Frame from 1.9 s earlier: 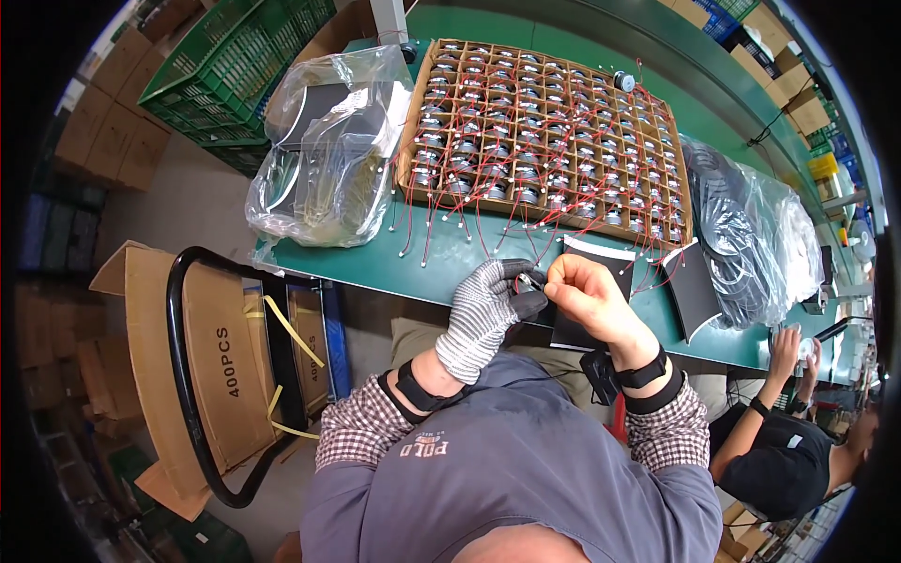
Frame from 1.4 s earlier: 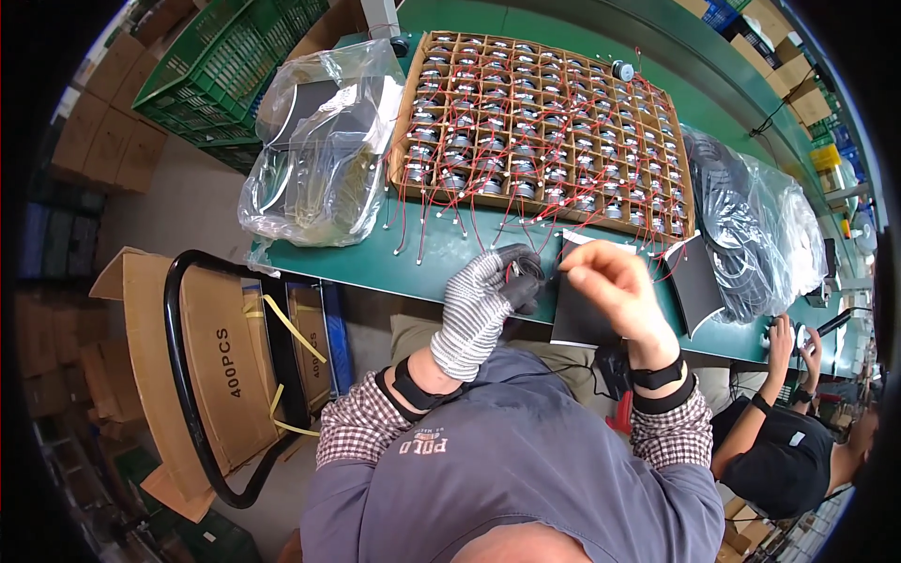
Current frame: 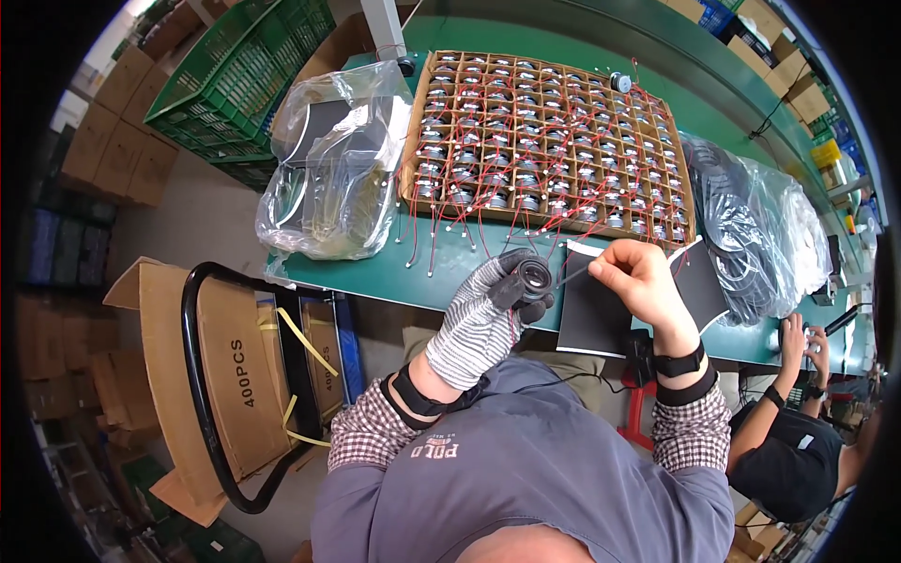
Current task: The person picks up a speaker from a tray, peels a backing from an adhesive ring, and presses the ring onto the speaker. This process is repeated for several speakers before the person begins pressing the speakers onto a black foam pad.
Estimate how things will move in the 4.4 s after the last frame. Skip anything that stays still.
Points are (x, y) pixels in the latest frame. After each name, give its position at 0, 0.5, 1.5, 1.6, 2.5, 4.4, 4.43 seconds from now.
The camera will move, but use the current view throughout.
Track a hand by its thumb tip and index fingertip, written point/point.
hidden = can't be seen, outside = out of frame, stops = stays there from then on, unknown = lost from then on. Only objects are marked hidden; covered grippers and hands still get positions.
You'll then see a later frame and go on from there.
small round speaker with red wire: (532, 277) (542, 291) (563, 281) (573, 276) (656, 156) hidden hidden
thin black adhesive foam strip: (569, 279) (542, 269) (567, 269) (576, 263) hidden hidden hidden
left hand: (514, 276)/(526, 257) (525, 281)/(541, 261) (555, 274)/(571, 266) (566, 281)/(578, 268) (679, 156)/(666, 147) (555, 279)/(565, 269) (555, 281)/(566, 271)
right hand: (594, 267)/(604, 276) (545, 254)/(554, 255) (564, 301)/(551, 266) (571, 293)/(560, 258) (699, 152)/(694, 145) (600, 309)/(600, 295) (604, 290)/(605, 277)

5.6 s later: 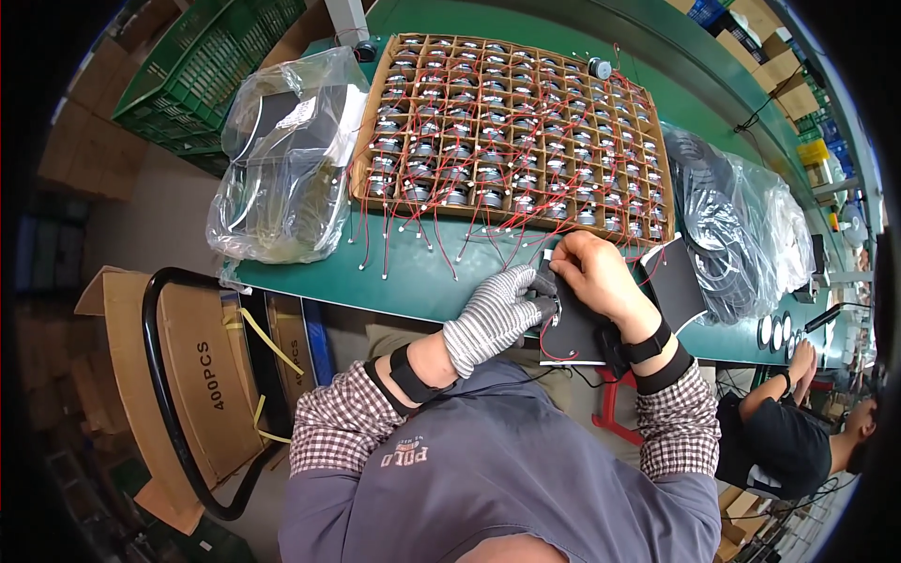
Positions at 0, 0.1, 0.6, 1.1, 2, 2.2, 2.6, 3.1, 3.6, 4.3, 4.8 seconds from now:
small round speaker with red wire: (548, 297) (548, 296) (543, 295) (537, 292) (527, 300) (524, 301) (519, 299) (511, 294) (484, 276) (474, 265) (505, 291)
thin black adhesive foam strip: hidden hidden (624, 261) (585, 289) (539, 294) (534, 294) (527, 294) (521, 288) (522, 274) (523, 283) (532, 274)
left hand: (552, 305)/(550, 295) (551, 306)/(549, 295) (546, 304)/(546, 289) (538, 288)/(544, 269) (520, 286)/(531, 271) (522, 296)/(530, 279) (509, 284)/(520, 274) (513, 292)/(514, 268) (496, 289)/(479, 245) (461, 269)/(465, 240) (485, 290)/(499, 261)
right hand: (557, 266)/(564, 260) (557, 266)/(564, 261) (654, 248)/(649, 249) (599, 289)/(604, 294) (550, 295)/(562, 301) (541, 299)/(553, 304) (534, 297)/(547, 301) (531, 295)/(539, 299) (545, 304)/(574, 309) (575, 301)/(583, 304) (543, 252)/(548, 252)

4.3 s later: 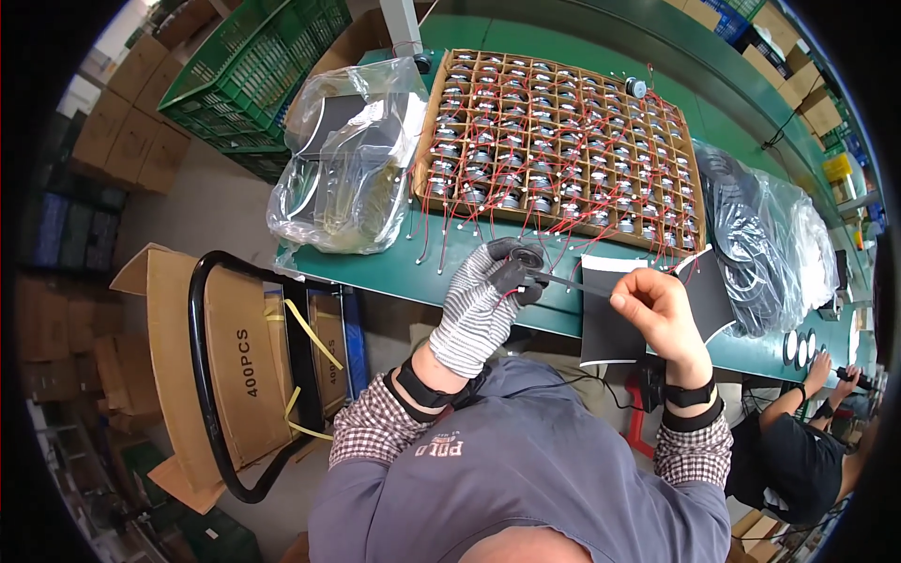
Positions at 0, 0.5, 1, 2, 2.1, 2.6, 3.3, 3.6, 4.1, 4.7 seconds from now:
small round speaker with red wire: (525, 263) (553, 288) (548, 297) (568, 292) (576, 289) (629, 245) (674, 145) (668, 144) hidden hidden
small round speaker with red wire: hidden hidden hidden hidden hidden hidden hidden hidden (680, 134) (722, 144)
thin black adhesive foam strip: (569, 283) (577, 275) (545, 278) (573, 277) (582, 274) hidden hidden hidden hidden hidden
left hand: (514, 266)/(517, 241) (536, 285)/(548, 262) (536, 294)/(551, 271) (577, 318)/(586, 278) (578, 326)/(589, 288) (640, 275)/(642, 242) (694, 158)/(681, 145) (682, 158)/(667, 144) (684, 151)/(669, 139) (691, 138)/(678, 137)
right hand: (615, 301)/(622, 306) (587, 256)/(591, 257) (540, 270)/(546, 268) (577, 312)/(559, 273) (579, 309)/(567, 271) (657, 229)/(632, 212) (671, 137)/(676, 141) (673, 136)/(673, 135) (690, 121)/(687, 127) (747, 138)/(742, 144)

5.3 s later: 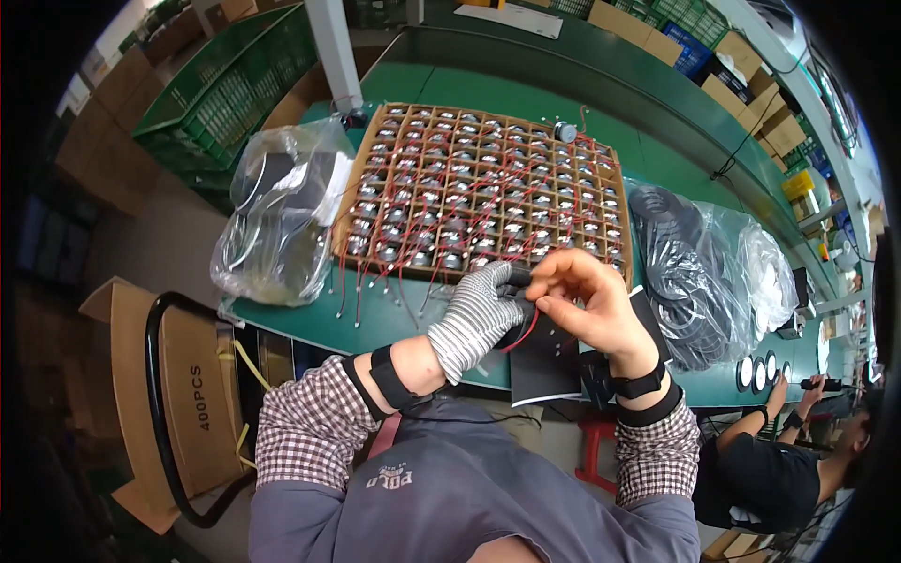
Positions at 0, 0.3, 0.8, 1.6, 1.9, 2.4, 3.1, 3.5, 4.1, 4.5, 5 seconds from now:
small round speaker with red wire: (518, 291) (486, 320) (494, 348) (508, 350) (507, 351) (502, 354) (484, 347) (476, 348) (473, 349) (455, 336) (436, 325)
thin black adhesive foam strip: hidden hidden hidden hidden hidden (623, 288) (493, 342) (485, 343) (482, 345) (489, 342) (481, 331)
left hand: (533, 299)/(533, 278) (488, 318)/(490, 299) (503, 356)/(504, 340) (519, 372)/(517, 350) (521, 373)/(513, 352) (517, 371)/(510, 349) (474, 329)/(483, 328) (469, 334)/(475, 328) (472, 338)/(474, 329) (470, 343)/(467, 320) (449, 333)/(435, 306)
right hand: (547, 301)/(548, 289) (524, 352)/(521, 341) (523, 340)/(531, 328) (523, 322)/(530, 317) (522, 322)/(527, 317) (651, 289)/(647, 292) (500, 348)/(511, 354) (489, 348)/(500, 353) (488, 351)/(499, 356) (509, 339)/(517, 344) (499, 358)/(522, 365)

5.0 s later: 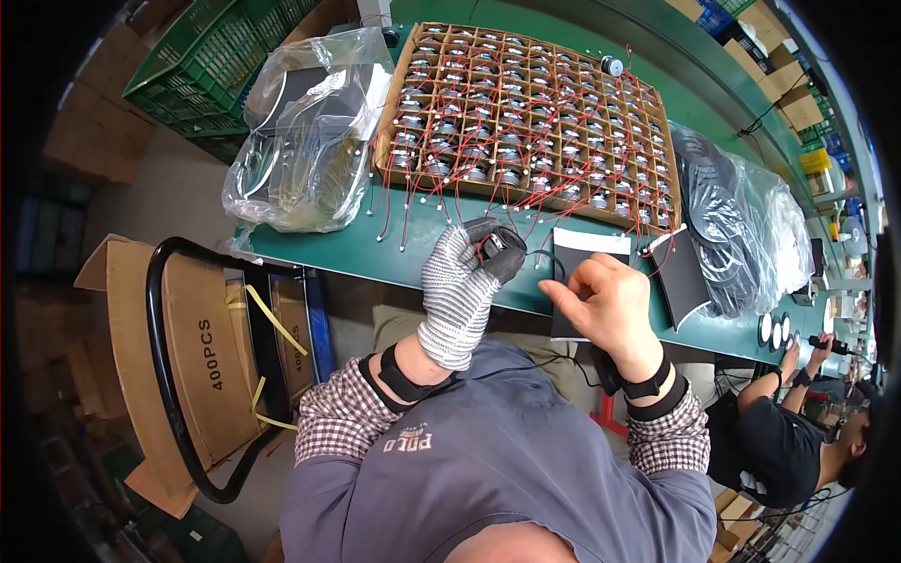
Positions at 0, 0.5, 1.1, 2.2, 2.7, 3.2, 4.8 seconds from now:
small round speaker with red wire: (497, 246) (500, 240) (532, 272) (516, 271) (518, 277) (506, 270) (620, 231)
thin black adhesive foam strip: (545, 255) (550, 263) (554, 256) (527, 245) (514, 256) (535, 253) hidden
left hand: (513, 255)/(494, 226) (491, 235)/(496, 220) (520, 266)/(533, 243) (495, 259)/(513, 237) (502, 264)/(525, 246) (484, 261)/(510, 234) (616, 207)/(616, 210)
right hand: (561, 286)/(585, 293) (592, 286)/(604, 294) (562, 234)/(575, 239) (535, 233)/(551, 238) (517, 247)/(530, 244) (538, 234)/(553, 237) (633, 201)/(610, 185)

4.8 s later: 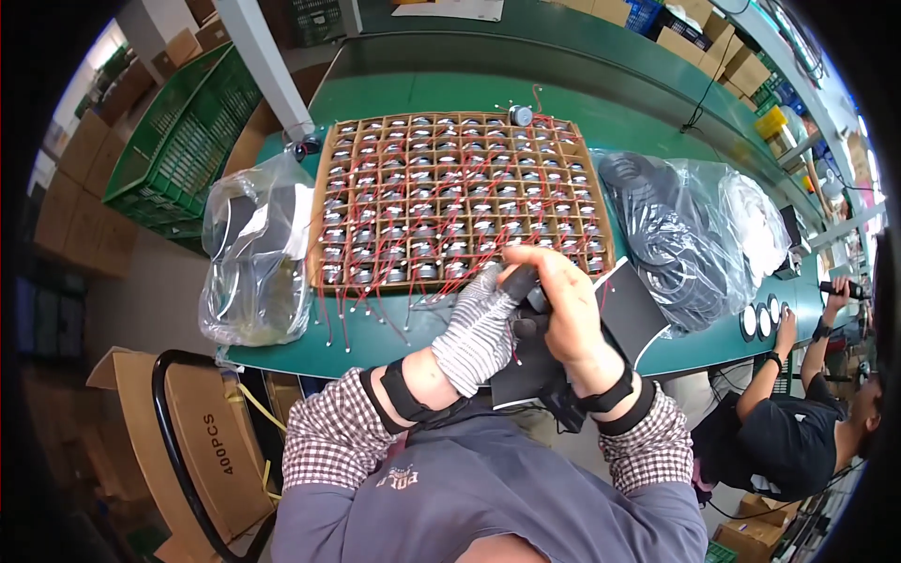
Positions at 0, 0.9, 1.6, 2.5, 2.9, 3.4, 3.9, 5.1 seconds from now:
small round speaker with red wire: (532, 297) (537, 169) (543, 157) (562, 147) hidden hidden hidden hidden
small round speaker with red wire: hidden (563, 140) hidden (615, 210) (633, 218) (631, 231) (624, 238) (494, 355)
left hand: (523, 276)/(530, 274) (550, 156)/(541, 154) (557, 147)/(551, 143) (569, 150)/(557, 144) (578, 150)/(558, 139) (570, 156)/(561, 146) (593, 175)/(579, 183) (492, 358)/(506, 347)
right hand: (534, 268)/(514, 254) (577, 150)/(578, 139) (553, 146)/(555, 141) (631, 198)/(631, 206) (650, 210)/(649, 218) (649, 223)/(651, 232) (648, 229)/(643, 235) (507, 317)/(508, 306)

